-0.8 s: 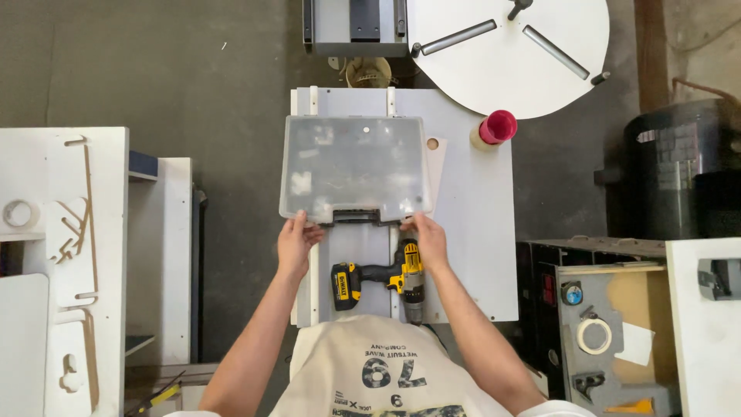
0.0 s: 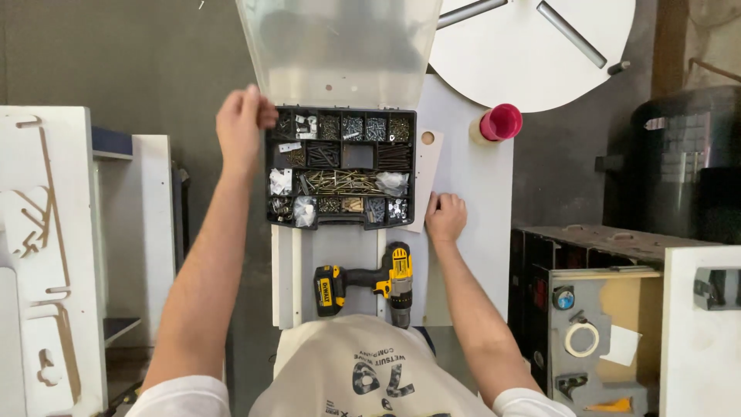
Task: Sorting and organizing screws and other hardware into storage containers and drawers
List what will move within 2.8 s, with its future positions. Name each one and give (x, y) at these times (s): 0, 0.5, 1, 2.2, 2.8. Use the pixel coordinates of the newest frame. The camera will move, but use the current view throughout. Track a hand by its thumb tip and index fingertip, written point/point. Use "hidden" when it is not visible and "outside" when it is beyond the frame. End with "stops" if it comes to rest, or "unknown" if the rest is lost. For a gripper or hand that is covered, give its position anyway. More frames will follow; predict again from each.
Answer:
left hand: (256, 92)/(266, 105) (289, 161)/(270, 146) (277, 158)/(271, 146) stops
right hand: (434, 192)/(439, 205) (433, 191)/(437, 203) (434, 190)/(438, 202) (396, 136)/(395, 132) (380, 130)/(377, 129)

